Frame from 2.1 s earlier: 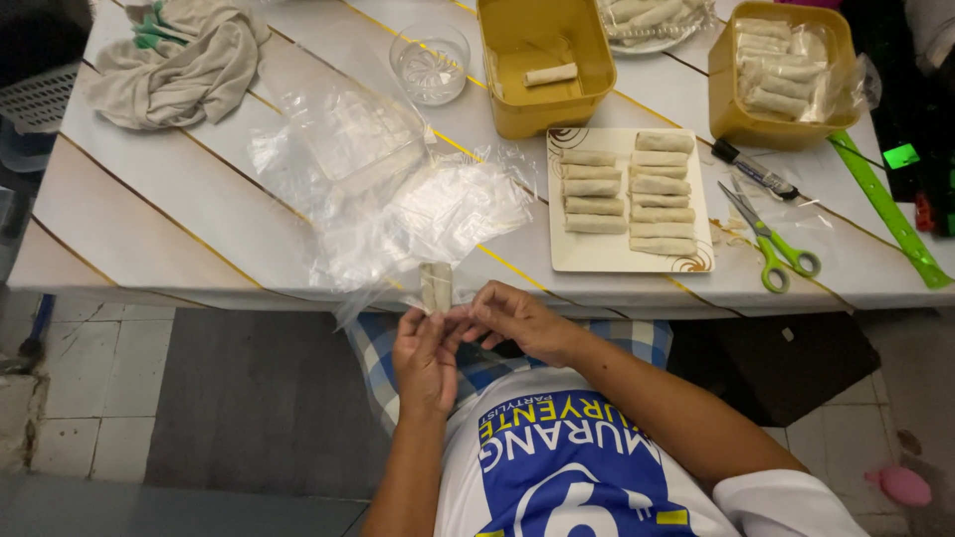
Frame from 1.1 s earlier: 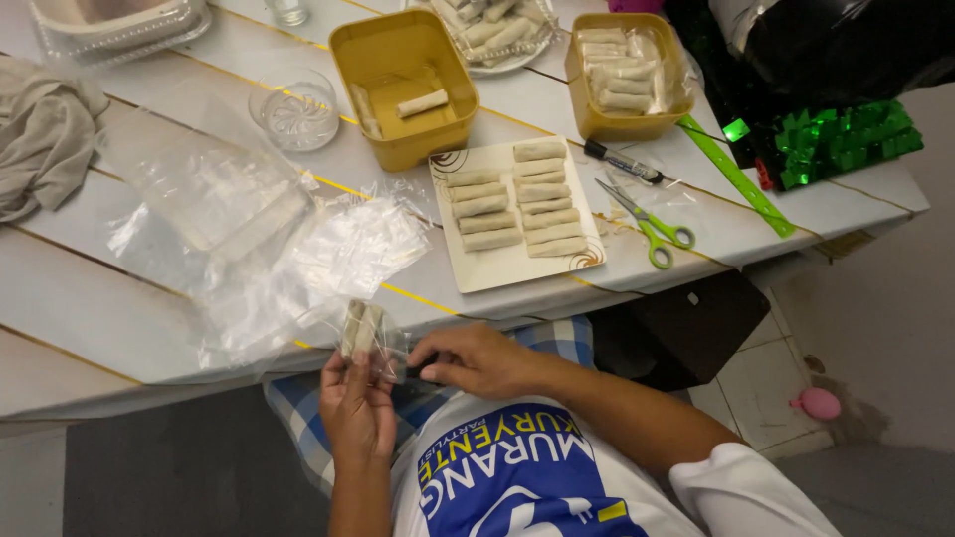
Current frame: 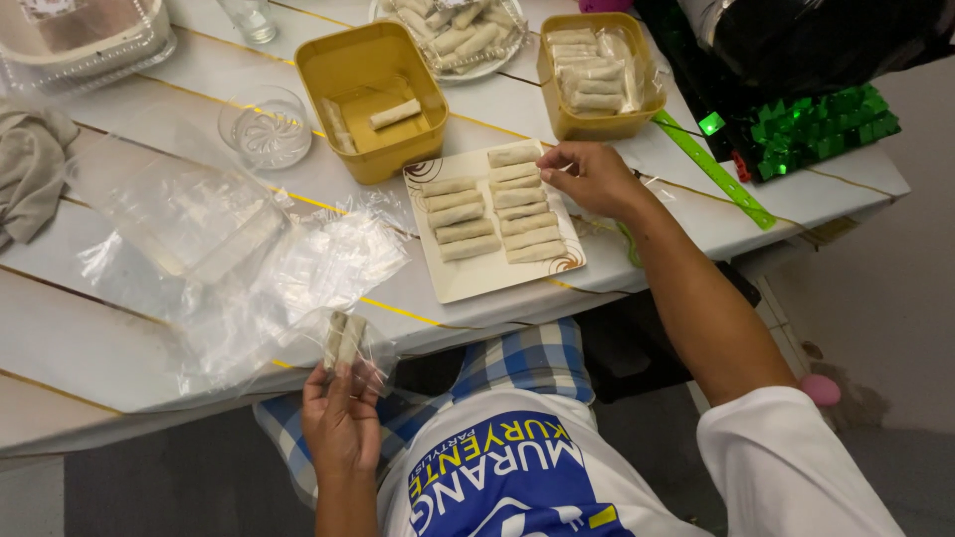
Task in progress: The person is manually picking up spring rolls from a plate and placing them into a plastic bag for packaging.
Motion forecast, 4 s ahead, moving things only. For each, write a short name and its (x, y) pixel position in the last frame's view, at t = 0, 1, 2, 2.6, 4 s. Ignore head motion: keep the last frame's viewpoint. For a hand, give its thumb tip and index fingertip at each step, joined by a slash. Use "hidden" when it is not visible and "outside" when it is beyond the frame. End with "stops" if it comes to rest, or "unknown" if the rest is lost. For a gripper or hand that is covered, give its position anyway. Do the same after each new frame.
spring roll: (513, 172) (513, 172) (531, 146) (444, 354) (413, 357)
left hand: (343, 366)/(325, 361) (344, 368)/(329, 361) (352, 364)/(341, 357) (351, 361)/(341, 361) (369, 361)/(364, 367)
right hand: (543, 172)/(538, 167) (521, 178)/(529, 171) (541, 151)/(544, 158) (451, 364)/(450, 354) (426, 362)/(425, 362)

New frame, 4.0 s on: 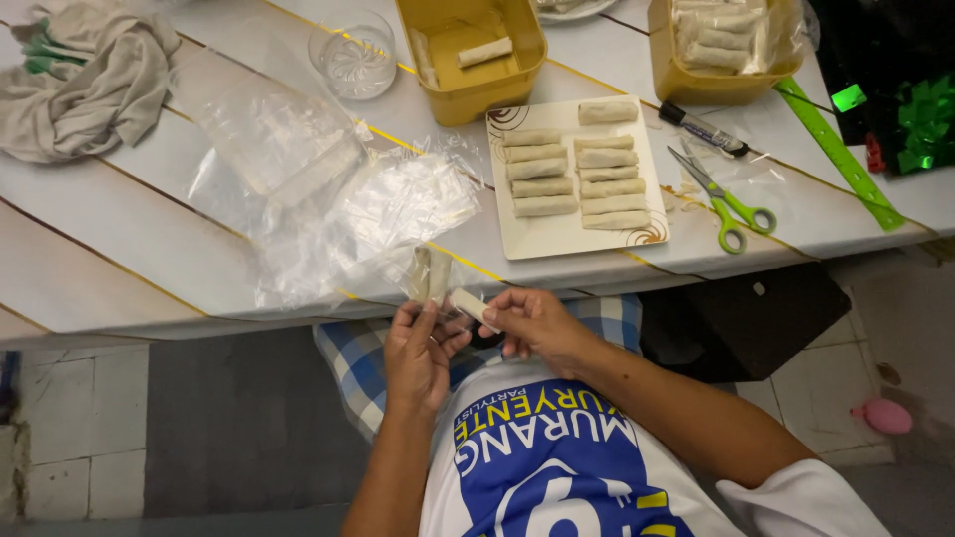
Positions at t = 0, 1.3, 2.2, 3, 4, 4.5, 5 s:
clear plastic bag with spring rolls: (428, 280) (424, 265) (423, 264) (428, 265) (414, 261) (406, 268) (399, 285)
spring roll: (473, 307) (460, 264) (450, 267) (457, 265) (444, 247) (431, 245) (414, 244)
left hand: (430, 304)/(424, 309) (423, 283)/(417, 287) (465, 287)/(456, 282) (470, 296)/(464, 293) (398, 298)/(352, 257) (363, 326)/(359, 323) (384, 359)/(368, 342)
right hand: (486, 314)/(484, 314) (472, 273)/(469, 263) (467, 301)/(462, 271) (469, 294)/(468, 270) (461, 283)/(465, 255) (451, 261)/(449, 255) (437, 230)/(438, 231)

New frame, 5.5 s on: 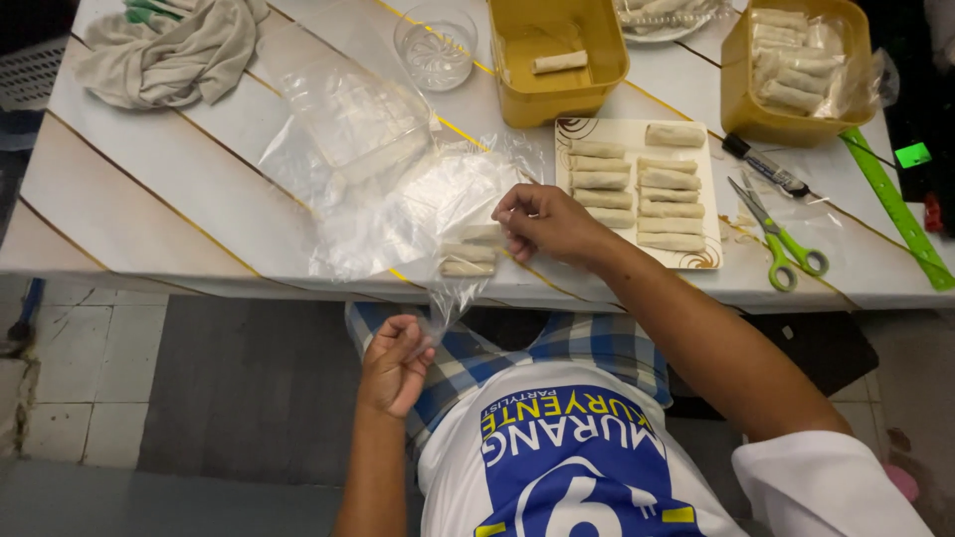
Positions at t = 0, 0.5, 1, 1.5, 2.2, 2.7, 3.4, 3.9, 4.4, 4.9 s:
clear plastic bag with spring rolls: (464, 272) (475, 273) (471, 265) (492, 272) (483, 288) (478, 292) (462, 297) (468, 301) (452, 289) (454, 285)
spring roll: (482, 233) (488, 232) (490, 219) (501, 226) (493, 239) (494, 248) (483, 254) (487, 257) (481, 250) (477, 249)
left hand: (415, 328)/(412, 320) (438, 345)/(433, 337) (422, 328)/(416, 318) (462, 338)/(455, 333) (448, 329)/(445, 325) (438, 335)/(440, 327) (442, 354)/(440, 347) (442, 358)/(438, 355) (377, 339)/(434, 305) (374, 334)/(441, 291)
right hand: (500, 218)/(496, 217) (501, 219)/(502, 217) (501, 201)/(502, 207) (505, 204)/(503, 205) (510, 232)/(511, 238) (514, 232)/(515, 249) (498, 244)/(500, 262) (512, 293)/(509, 281) (496, 273)/(493, 276) (496, 260)/(496, 260)

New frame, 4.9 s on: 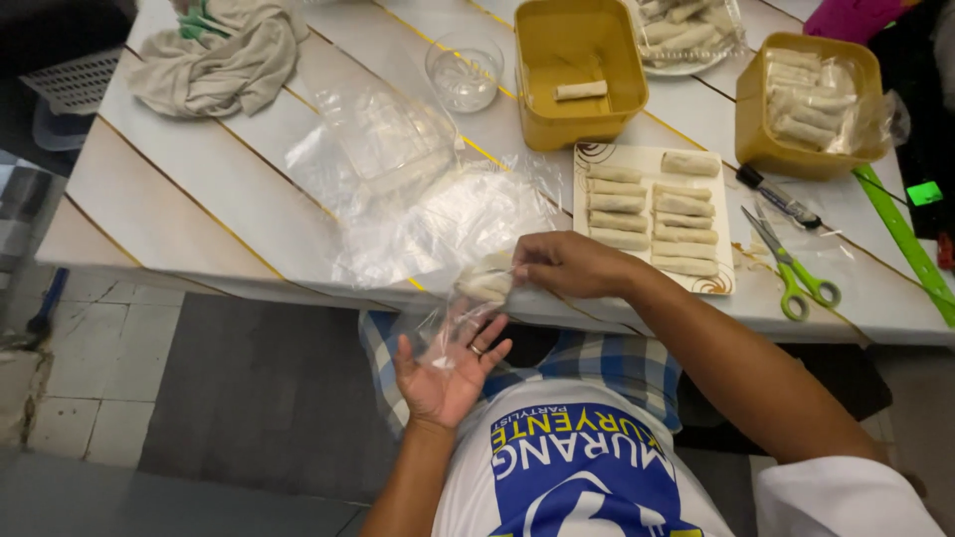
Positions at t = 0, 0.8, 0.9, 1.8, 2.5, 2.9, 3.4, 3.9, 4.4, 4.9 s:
clear plastic bag with spring rolls: (475, 295) (484, 296) (483, 291) (494, 293) stops
spring roll: (498, 263) (515, 253) (517, 253) (530, 265) (535, 263) (534, 264) (531, 267) (526, 267) stops
left hand: (396, 339)/(462, 301) (416, 335)/(473, 311) (409, 339)/(467, 313) (387, 243)/(376, 208) (400, 78)/(374, 36) (398, 84)/(364, 39) (446, 143)/(420, 91) (382, 329)/(359, 312) (429, 335)/(429, 328) (505, 372)/(423, 299)
right hand: (516, 273)/(516, 274) (529, 278)/(530, 272) (529, 275)/(529, 274) (536, 287)/(533, 288) (540, 284)/(539, 287) (539, 286)/(536, 286) (540, 290)/(535, 289) (539, 285)/(540, 279) (544, 291)/(542, 274) (547, 294)/(542, 276)

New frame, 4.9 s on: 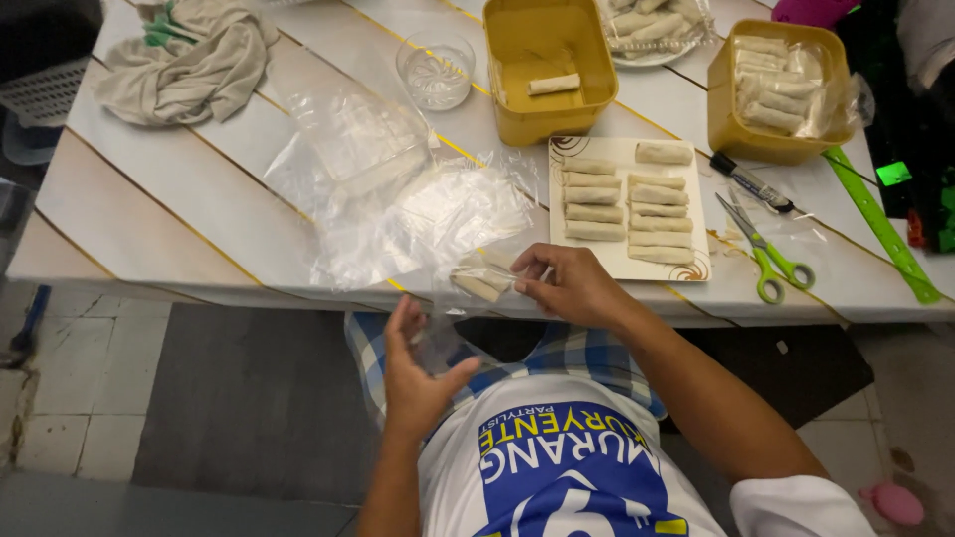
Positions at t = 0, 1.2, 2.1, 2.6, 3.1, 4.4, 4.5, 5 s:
clear plastic bag with spring rolls: (469, 292) (468, 309) (473, 306) (475, 305) (474, 312) (449, 277) (441, 271) (426, 263)
spring roll: (494, 264) (487, 265) (488, 265) (490, 261) (493, 267) (483, 255) (480, 248) (472, 249)
left hand: (482, 368)/(398, 299) (430, 361)/(425, 365) (416, 334)/(419, 332) (421, 342)/(420, 352) (413, 354)/(416, 355) (379, 288)/(397, 282) (367, 267)/(378, 271) (345, 240)/(342, 235)
right hand: (520, 289)/(515, 271) (491, 262)/(499, 264) (485, 253)/(489, 261) (486, 249)/(488, 254) (492, 253)/(495, 261) (499, 236)/(497, 245) (499, 230)/(495, 236) (486, 270)/(481, 226)

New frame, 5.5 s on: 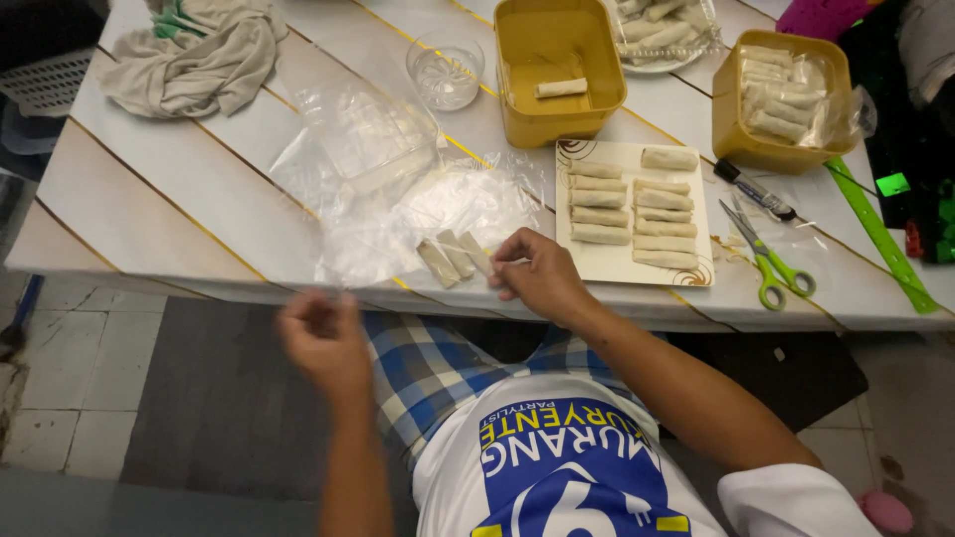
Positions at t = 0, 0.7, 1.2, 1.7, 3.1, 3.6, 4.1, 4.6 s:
spring roll: (477, 254) (475, 258) (467, 261) (466, 265) (455, 268) (464, 264) stops
left hand: (349, 300)/(320, 294) (456, 300)/(442, 301) (479, 288)/(467, 280) (459, 299)/(456, 298) (356, 269)/(336, 275) (339, 271)/(338, 282) (329, 280)/(332, 290) (392, 281)/(389, 287)
right hand: (497, 269)/(495, 257) (501, 280)/(493, 249) (486, 293)/(482, 261) (479, 289)/(476, 249) (462, 264)/(459, 247) (479, 236)/(479, 238) (473, 242)/(475, 244) (473, 234)/(475, 239)

